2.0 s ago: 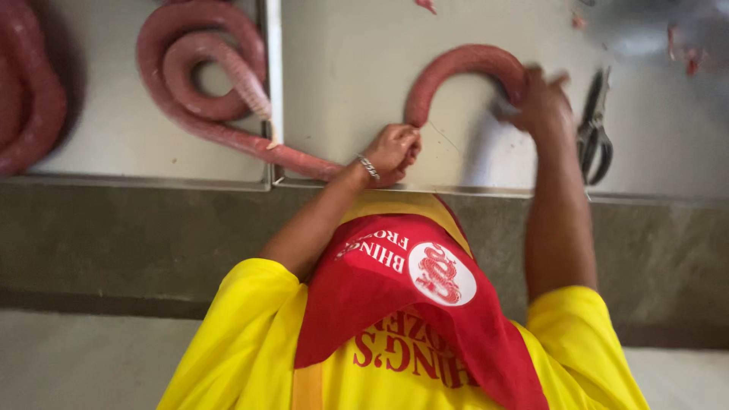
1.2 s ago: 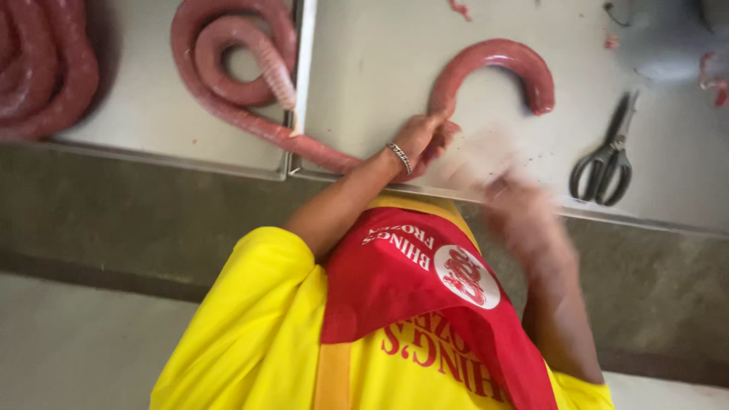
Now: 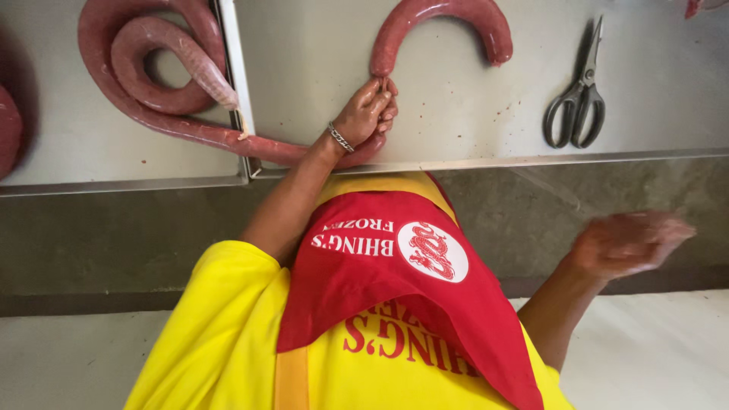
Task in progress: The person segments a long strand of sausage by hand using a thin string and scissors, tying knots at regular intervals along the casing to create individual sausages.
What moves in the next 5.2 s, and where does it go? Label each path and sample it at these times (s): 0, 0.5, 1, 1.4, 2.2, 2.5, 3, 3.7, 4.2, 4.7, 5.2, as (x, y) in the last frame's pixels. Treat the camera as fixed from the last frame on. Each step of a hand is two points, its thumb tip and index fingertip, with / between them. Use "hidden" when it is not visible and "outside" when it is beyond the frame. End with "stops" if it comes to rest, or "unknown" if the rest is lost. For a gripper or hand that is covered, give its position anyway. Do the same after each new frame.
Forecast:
long pink sausage strand: (262, 148) (255, 153) (239, 141) (227, 162) (267, 151) stops
black-handled scissors: (582, 90) (582, 90) (582, 90) (582, 90) (582, 90) (582, 90) (581, 94) (444, 128) (517, 117) (645, 91) (645, 91)
thin white string: (541, 184) hidden hidden hidden hidden (499, 201) (397, 90) (389, 93) (400, 104) (412, 115) (425, 127)
left hand: (390, 94)/(393, 96) (394, 109)/(398, 107) (399, 112)/(403, 106) (403, 96)/(414, 109) (402, 86)/(392, 78) (424, 117)/(436, 127) (384, 120)/(391, 128) (379, 113)/(386, 122) (384, 120)/(393, 129) (400, 120)/(414, 119) (414, 139)/(424, 143)
right hand: (647, 230)/(625, 230) (526, 200)/(520, 209) (455, 70)/(467, 21) (441, 168)/(436, 164) (529, 216)/(526, 227) (609, 223)/(579, 237) (559, 133)/(578, 124) (422, 151)/(464, 130) (523, 128)/(540, 132) (433, 154)/(425, 144) (436, 135)/(417, 113)

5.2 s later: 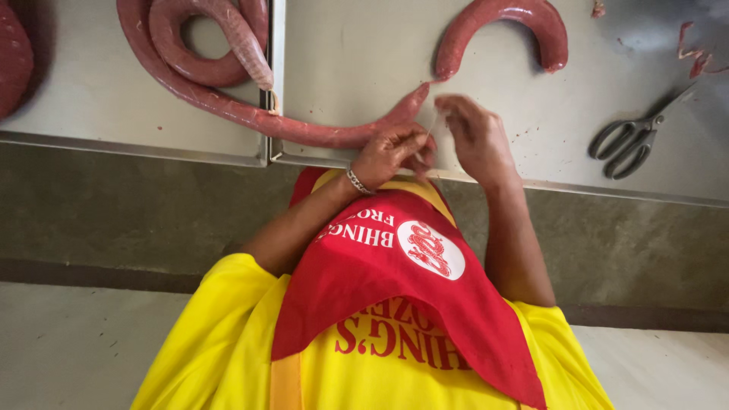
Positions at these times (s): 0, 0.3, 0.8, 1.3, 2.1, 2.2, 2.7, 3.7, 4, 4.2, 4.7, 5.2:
long pink sausage strand: (285, 129) (285, 129) (285, 129) (296, 117) (311, 123) (299, 132) (297, 133) (302, 148) (299, 139) (308, 131) (298, 136) (292, 140)
black-handled scissors: (642, 131) (642, 131) (642, 131) (642, 131) (664, 132) (673, 135) (673, 141) stops
thin white string: (434, 128) (417, 160) (440, 135) (475, 129) (552, 179) (562, 185) (587, 225) (554, 168) (546, 154) (537, 145) (538, 145) (478, 132)
left hand: (421, 139)/(429, 145) (420, 146)/(431, 141) (416, 145)/(426, 140) (329, 149)/(323, 110) (371, 143)/(355, 113) (361, 147)/(340, 124) (361, 157)/(347, 118) (370, 161)/(340, 153) (370, 147)/(363, 109) (404, 138)/(394, 116) (364, 99)/(374, 118) (377, 96)/(382, 111)
right hand: (445, 138)/(430, 112) (411, 167)/(409, 146) (474, 141)/(481, 108) (532, 42)/(566, 14) (577, 141)/(648, 127) (588, 144)/(660, 129) (690, 230)/outside (502, 151)/(550, 125) (559, 147)/(609, 132) (561, 109)/(610, 92) (587, 63)/(626, 42) (453, 63)/(453, 36)

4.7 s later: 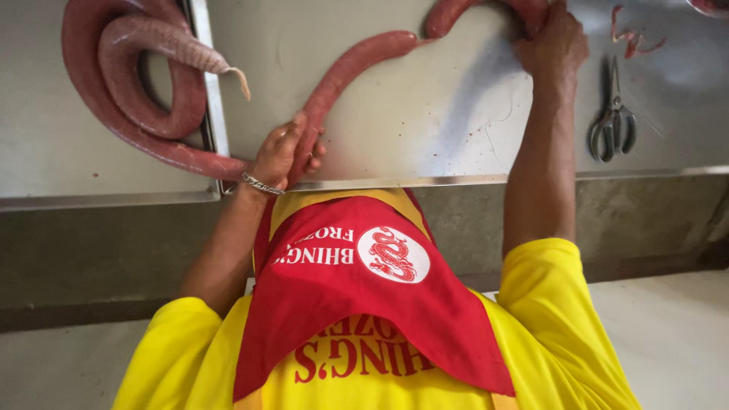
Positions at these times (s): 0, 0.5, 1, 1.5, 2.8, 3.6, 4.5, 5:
long pink sausage strand: (233, 170) (238, 172) (246, 162) (269, 175) (227, 176) (250, 185) (250, 180) (238, 184)
thin white string: (490, 131) (428, 129) (351, 127) (306, 82) (401, 149) (437, 221) (500, 201) (538, 188)
left hand: (301, 118)/(317, 134) (314, 113)/(325, 125) (303, 80)/(328, 103) (275, 61)/(297, 80) (272, 92)/(282, 127) (267, 102)/(264, 114) (299, 127)/(304, 138) (295, 122)/(295, 133)
right hand: (521, 45)/(553, 19) (390, 65)/(386, 39) (321, 176)/(313, 148) (286, 140)/(295, 135) (490, 171)/(479, 175) (493, 248)/(493, 248) (362, 147)/(357, 109) (605, 169)/(613, 160)

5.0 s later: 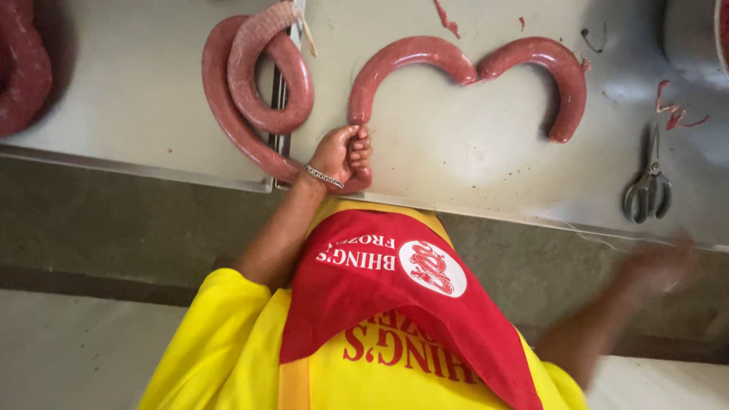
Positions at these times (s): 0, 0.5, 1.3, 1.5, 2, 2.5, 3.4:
long pink sausage strand: (290, 173) (293, 168) (298, 166) (304, 167) (307, 173) (292, 177) (271, 164)
thin white string: (575, 231) hidden hidden hidden hidden (431, 187) (545, 237)
left hand: (360, 127)/(358, 136) (353, 125)/(353, 133) (370, 129)/(376, 147) (384, 144)/(385, 163) (367, 134)/(373, 151) (368, 120)/(376, 129) (357, 129)/(364, 118)
right hand: (636, 228)/(645, 221) (649, 210)/(655, 206) (572, 224)/(564, 219) (544, 146)/(586, 128) (384, 141)/(353, 98) (529, 201)/(539, 184) (623, 226)/(639, 229)

